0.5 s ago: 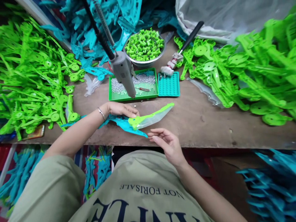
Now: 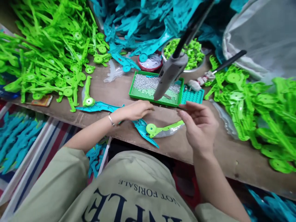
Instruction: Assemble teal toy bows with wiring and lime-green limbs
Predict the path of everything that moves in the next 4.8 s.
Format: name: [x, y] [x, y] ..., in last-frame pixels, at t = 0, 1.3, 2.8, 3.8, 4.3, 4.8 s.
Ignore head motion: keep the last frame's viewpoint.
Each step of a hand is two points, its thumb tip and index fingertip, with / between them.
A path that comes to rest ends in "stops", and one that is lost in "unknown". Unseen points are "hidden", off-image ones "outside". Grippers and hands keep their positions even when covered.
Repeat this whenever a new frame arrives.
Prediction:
gray electric screwdriver: [170, 74] [178, 72] hidden [192, 77] [217, 118] [200, 110]
lime-green limb with clear blade: [165, 129] [159, 128] [155, 130] [163, 129] stops
left hand: [150, 113]/[153, 114] [146, 141]/[146, 135] [150, 138]/[153, 130] [150, 137]/[154, 130] [147, 136]/[155, 131] [147, 136]/[154, 131]
right hand: [179, 112]/[185, 105] [157, 77]/[162, 77] unknown

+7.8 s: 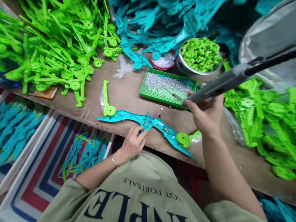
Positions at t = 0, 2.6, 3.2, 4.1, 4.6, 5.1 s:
teal bow half with wiring: [147, 122] [160, 127] stops
teal bow cover half: hidden [104, 56] [124, 98] [130, 103] [131, 103] [136, 103]
gray electric screwdriver: [220, 85] [177, 82] stops
lime-green limb with clear blade: [192, 138] [218, 133] stops
small lime-green clip: hidden hidden [203, 61] [166, 137] [165, 137] [163, 141]
left hand: [145, 136]/[149, 131] [103, 59]/[109, 60] [128, 99]/[125, 108] [133, 100]/[135, 106] [135, 100]/[135, 107] [140, 101]/[139, 111]
right hand: [183, 103]/[204, 93] [195, 59]/[191, 54] [200, 64]/[193, 59] [169, 138]/[166, 139] [170, 138]/[165, 139] [166, 139]/[163, 142]

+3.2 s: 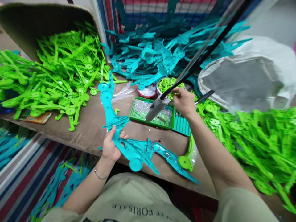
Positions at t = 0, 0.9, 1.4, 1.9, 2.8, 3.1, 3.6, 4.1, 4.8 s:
teal bow cover half: [115, 123] [121, 127] [122, 127] [126, 128] [138, 149] [144, 157] [143, 162] [143, 163] [139, 160]
small lime-green clip: [175, 94] [154, 158] [153, 158] [152, 163] [170, 176] [176, 192] [171, 194] [170, 195] [166, 201]
small lime-green clip: hidden hidden hidden hidden hidden hidden [135, 118] [134, 118] [132, 111]
left hand: [119, 124]/[117, 132] [123, 124]/[126, 129] [125, 124]/[126, 131] [129, 126]/[128, 134] [137, 140]/[128, 129] [143, 152]/[133, 139] [144, 158]/[133, 141] [143, 158]/[134, 141] [135, 154]/[135, 143]
right hand: [173, 96]/[168, 92] [157, 160]/[154, 161] [157, 159]/[154, 161] [154, 161]/[152, 164] [175, 127]/[173, 126] [153, 137]/[143, 136] [137, 120]/[134, 117] [137, 121]/[134, 118] [141, 121]/[139, 116]

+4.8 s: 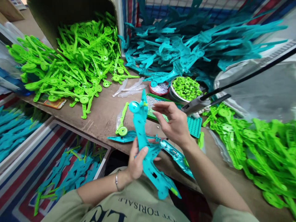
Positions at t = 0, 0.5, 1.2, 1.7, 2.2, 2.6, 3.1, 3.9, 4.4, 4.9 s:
teal bow cover half: [148, 152] [105, 97] [129, 96] stops
left hand: [145, 145]/[144, 135] [101, 90]/[105, 90] [125, 94]/[124, 96] [151, 129]/[152, 123] [167, 143]/[176, 141] [163, 138]/[162, 139] [166, 141]/[158, 143] [161, 153]/[163, 154] [170, 149]/[166, 147] [169, 144]/[164, 142]
right hand: [156, 113]/[155, 108] [194, 139]/[196, 136] [192, 147]/[191, 145] [171, 137]/[168, 137] [174, 144]/[168, 143] [187, 151]/[183, 151] [169, 151]/[164, 146] [167, 142]/[167, 143] [167, 144]/[163, 145] [168, 148]/[166, 142]

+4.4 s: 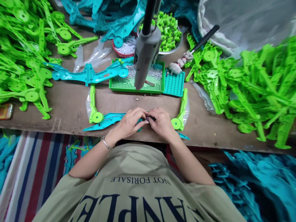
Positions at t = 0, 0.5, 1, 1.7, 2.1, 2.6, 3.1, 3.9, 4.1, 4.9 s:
left hand: [148, 122]/[145, 121] [147, 117]/[142, 116] [134, 129]/[143, 123] [140, 120]/[142, 121] [139, 122]/[140, 123] [143, 124]/[144, 125] [143, 121]/[144, 118] [145, 118]/[146, 116] stops
right hand: [148, 116]/[144, 118] [148, 121]/[145, 116] [144, 128]/[141, 124] [144, 130]/[140, 128] [145, 125]/[145, 123] [145, 121]/[154, 110] [148, 121]/[150, 105] [151, 113]/[149, 106] [148, 113]/[148, 111] [152, 119]/[145, 120]

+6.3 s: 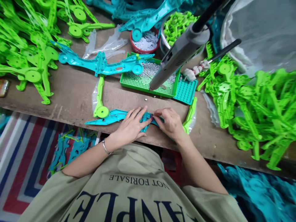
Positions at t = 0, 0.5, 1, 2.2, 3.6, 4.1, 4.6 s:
teal bow half with wiring: [145, 119] [142, 119] [142, 119] [140, 118] [132, 117] [131, 117] [141, 114]
teal bow cover half: [101, 64] [101, 64] [101, 64] [101, 64] [101, 64] [83, 58] [59, 95]
left hand: [142, 134]/[152, 119] [142, 132]/[149, 119] [141, 131]/[148, 119] [143, 132]/[149, 118] [144, 131]/[147, 120] [143, 130]/[145, 120] [142, 127]/[148, 114]
right hand: [154, 115]/[153, 116] [153, 110]/[152, 110] [148, 115]/[147, 110] [165, 115]/[163, 112] [125, 91]/[114, 82] [94, 66]/[88, 56] [73, 96]/[71, 95]

